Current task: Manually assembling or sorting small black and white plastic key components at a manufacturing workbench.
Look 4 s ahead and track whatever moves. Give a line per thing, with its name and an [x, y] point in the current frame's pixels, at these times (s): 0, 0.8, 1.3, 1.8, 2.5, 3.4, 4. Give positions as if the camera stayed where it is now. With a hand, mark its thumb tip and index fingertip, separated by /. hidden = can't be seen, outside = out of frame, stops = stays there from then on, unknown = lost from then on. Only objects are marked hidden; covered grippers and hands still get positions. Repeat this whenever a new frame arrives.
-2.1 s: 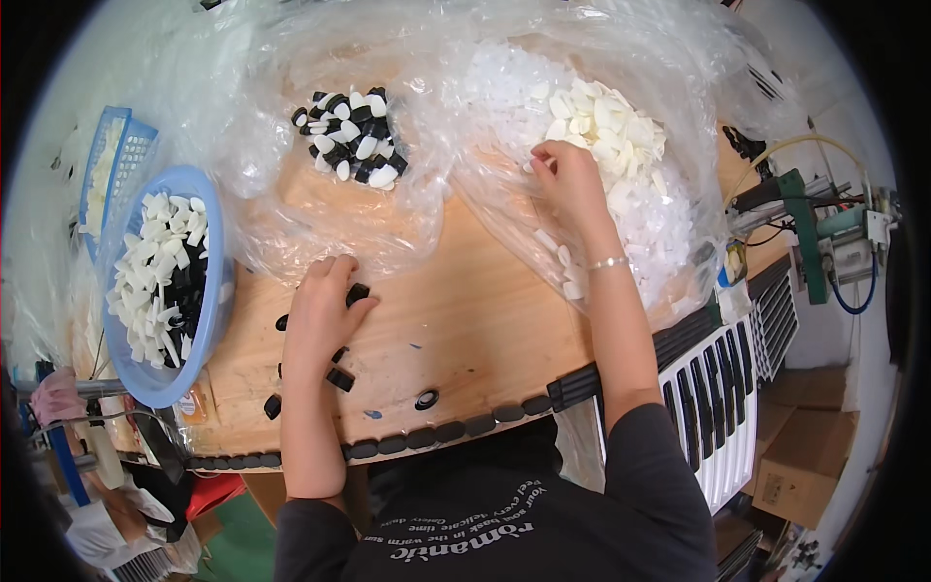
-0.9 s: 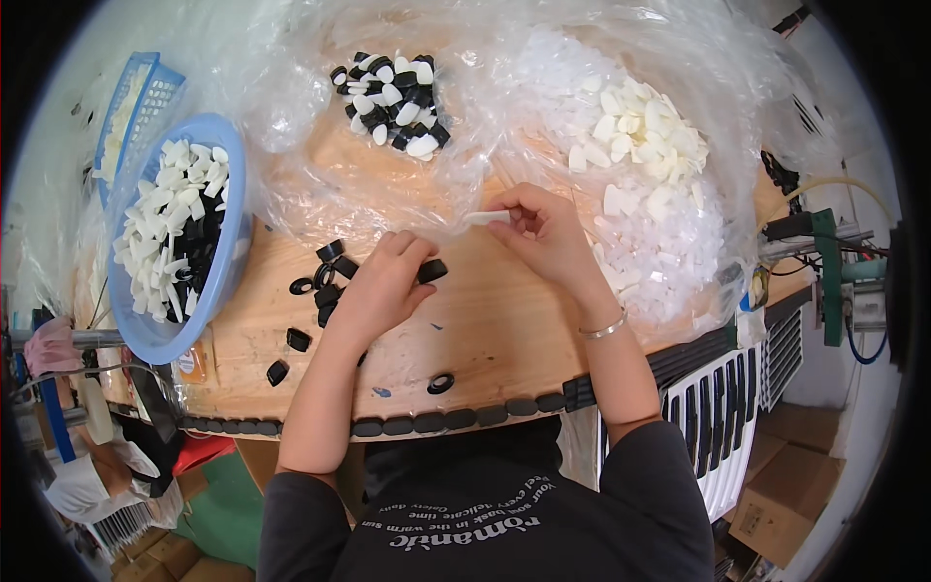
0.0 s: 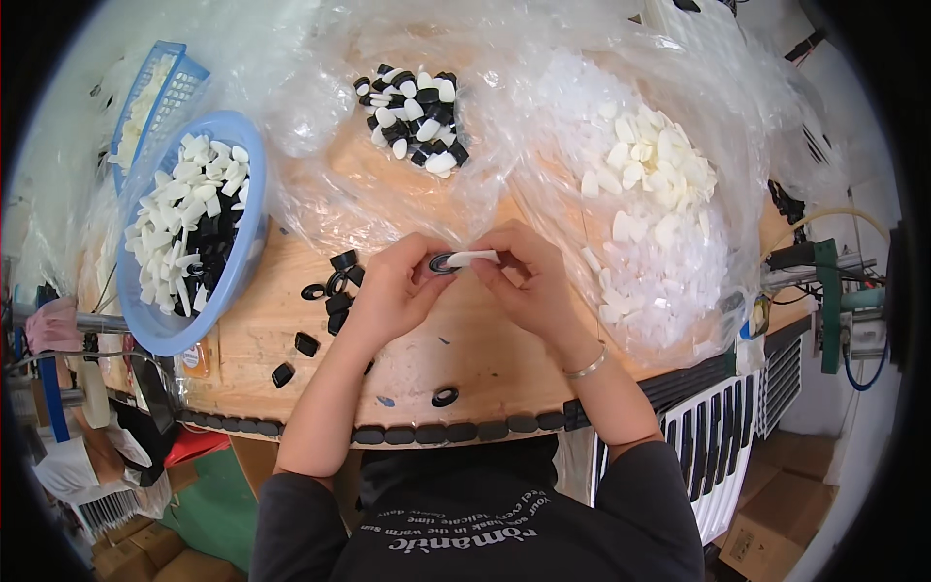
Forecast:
black oval plastic ring: [442, 263] [460, 249] [458, 245] [462, 246] [452, 265] [460, 263] [460, 272]
white plastic key piece: [473, 258] [480, 251] [456, 248] [462, 246] [455, 264] [463, 260] [460, 272]
left hand: [447, 279]/[448, 254] [445, 263]/[445, 250] [427, 253]/[430, 250] [443, 259]/[446, 257] [442, 271]/[447, 253] stops
right hand: [475, 267]/[472, 253] [467, 261]/[458, 242] [469, 256]/[489, 224] [473, 260]/[508, 224] [460, 281]/[468, 263] [462, 285]/[469, 266] [461, 286]/[469, 274]

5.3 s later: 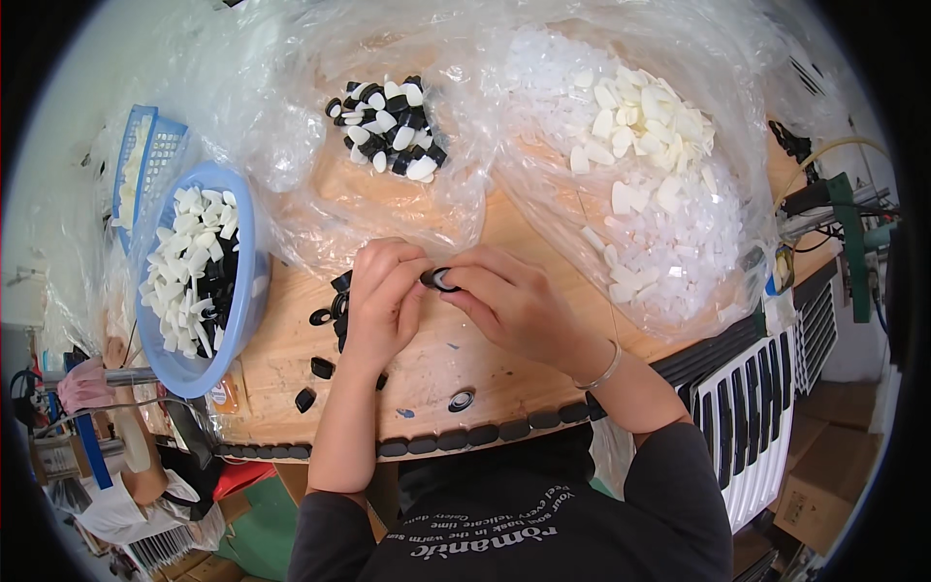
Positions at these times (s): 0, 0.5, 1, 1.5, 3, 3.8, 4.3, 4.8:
black oval plastic ring: [439, 279] [446, 262] [443, 270] [423, 262] [404, 262] [413, 266] [427, 267] [440, 271]
white plastic key piece: [442, 279] [448, 263] [435, 263] [423, 262] [403, 262] [413, 266] [427, 267] [442, 271]
small translucent plastic insert: hidden hidden hidden hidden hidden hidden [521, 246] [456, 271]
left hand: [422, 283]/[426, 267] [447, 282]/[432, 242] [436, 284]/[431, 249] [425, 276]/[415, 244] [414, 282]/[392, 236] [426, 284]/[402, 240] [428, 282]/[415, 244] [435, 282]/[429, 249]
right hand: [451, 294]/[450, 283] [451, 283]/[456, 268] [445, 292]/[449, 278] [488, 238]/[494, 225] [583, 186]/[585, 184] [625, 245]/[627, 239] [543, 246]/[540, 233] [468, 272]/[468, 264]

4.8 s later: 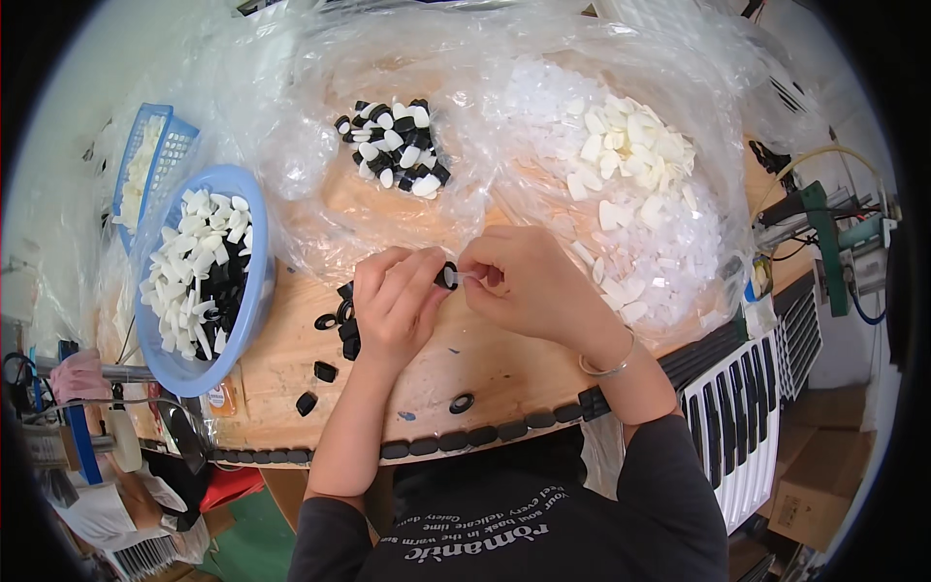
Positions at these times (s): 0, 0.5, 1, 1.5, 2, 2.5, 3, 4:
black oval plastic ring: [447, 276] [433, 274] [436, 285] [433, 283] [424, 270] [455, 282] [459, 294] [471, 249]
white plastic key piece: [448, 276] hidden hidden hidden [421, 269] hidden hidden [445, 264]
small translucent plastic insert: [463, 275] [435, 274] [436, 283] [430, 276] [424, 269] hidden hidden hidden
left hand: [441, 288]/[438, 255] [441, 288]/[428, 253] [448, 292]/[431, 258] [441, 291]/[432, 259] [440, 287]/[418, 243] [457, 295]/[448, 259] [462, 301]/[451, 266] [414, 265]/[420, 266]
right hand: [474, 276]/[474, 269] [446, 277]/[453, 261] [439, 290]/[429, 276] [435, 283]/[427, 272] [564, 219]/[561, 216] [468, 273]/[468, 268] [458, 286]/[454, 276] [462, 259]/[454, 253]

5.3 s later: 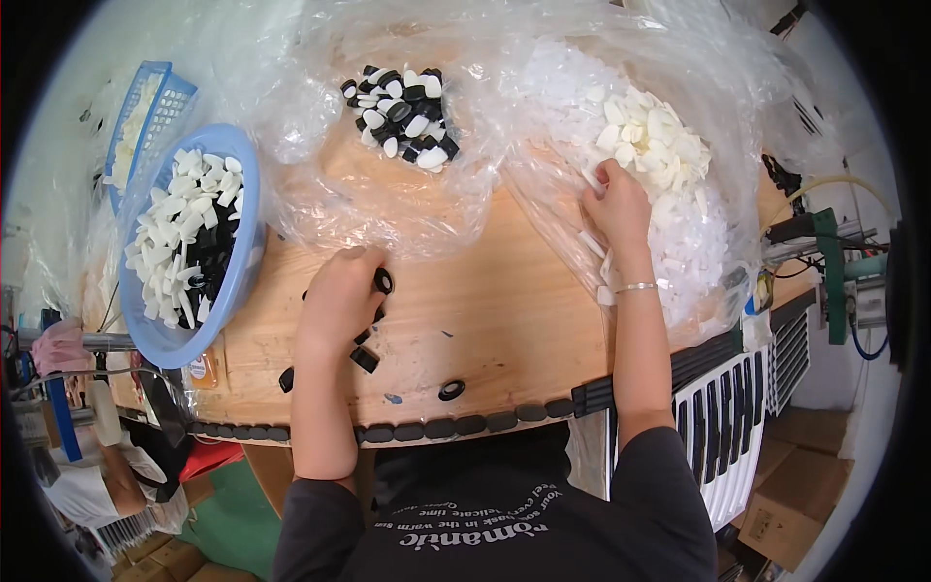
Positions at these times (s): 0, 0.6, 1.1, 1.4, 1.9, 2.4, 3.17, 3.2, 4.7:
black oval plastic ring: [383, 281] [448, 265] [445, 264] [457, 241] [457, 251] [461, 251] [463, 263] [464, 263] [451, 256]
white plastic key piece: [594, 182] [480, 252] [457, 265] [472, 243] [475, 253] [464, 254] [458, 265] [459, 265] [434, 257]
left hand: [377, 289]/[373, 272] [442, 282]/[442, 259] [443, 280]/[443, 251] [444, 264]/[444, 243] [441, 260]/[440, 255] [436, 256]/[436, 253] [447, 267]/[446, 253] [447, 266]/[446, 254] [438, 268]/[433, 228]
right hand: [595, 187]/[601, 178] [487, 253]/[481, 242] [461, 273]/[455, 263] [462, 266]/[456, 250] [456, 273]/[451, 256] [464, 267]/[491, 220] [461, 278]/[479, 252] [462, 278]/[477, 254] [458, 279]/[469, 268]

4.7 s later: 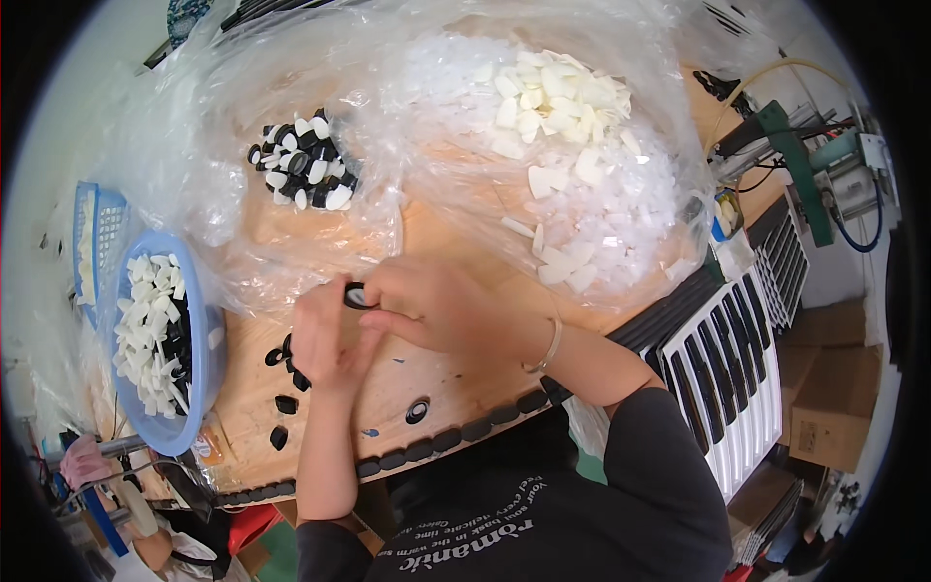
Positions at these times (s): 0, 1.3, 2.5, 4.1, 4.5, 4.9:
black oval plastic ring: [358, 295] [342, 298] [356, 291] [386, 307] [388, 308] [380, 298]
white plastic key piece: [358, 295] [329, 306] [338, 300] hidden hidden hidden
small translucent plastic insert: hidden hidden [534, 218] [371, 307] [355, 301] [339, 296]
left hand: [361, 305]/[336, 274] [340, 317]/[310, 282] [343, 313]/[318, 278] [375, 314]/[350, 283] [381, 311]/[361, 281] [371, 308]/[353, 277]
right hand: [375, 312]/[381, 300] [549, 209]/[545, 201] [541, 223]/[546, 217] [375, 308]/[363, 280] [375, 307]/[361, 294] [374, 292]/[361, 286]

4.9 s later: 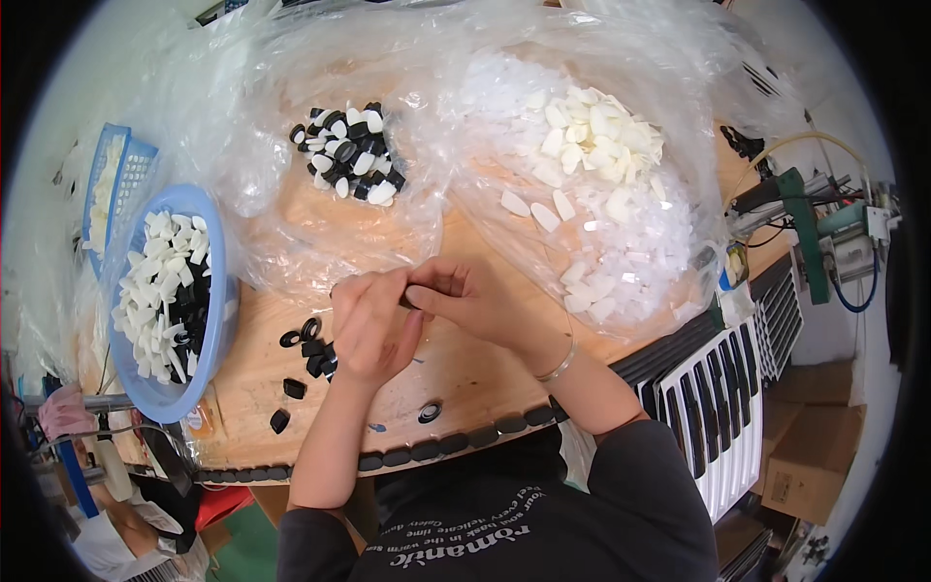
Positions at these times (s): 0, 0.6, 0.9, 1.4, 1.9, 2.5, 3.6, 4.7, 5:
black oval plastic ring: [407, 297] [359, 275] [378, 282] [411, 303] [406, 284] [412, 263] [343, 135] stops
white plastic key piece: hidden [355, 276] [376, 283] hidden hidden [392, 278] hidden hidden hidden
black oval plastic ring: [334, 296] [334, 296] [334, 296] [334, 296] [334, 296] hidden [351, 306] [394, 299] [394, 281]
white plastic key piece: [515, 204] [515, 204] [515, 204] [515, 204] [515, 204] [515, 204] [508, 202] [402, 302] [408, 281]
small translucent plastic insert: [380, 288] [358, 276] [377, 282] hidden hidden hidden hidden hidden hidden
left hand: [406, 305]/[400, 272] [366, 289]/[343, 250] [382, 296]/[363, 257] [416, 314]/[406, 280] [407, 302]/[403, 264] [372, 281]/[373, 289] [353, 319]/[345, 296] [405, 311]/[397, 275] [400, 296]/[387, 279]
right hand: [411, 290]/[398, 282] [474, 156]/[477, 147] [476, 167]/[476, 158] [412, 300]/[412, 282] [411, 292]/[402, 267] [410, 274]/[403, 262] [519, 203]/[524, 191] [421, 306]/[408, 292] [411, 296]/[401, 283]

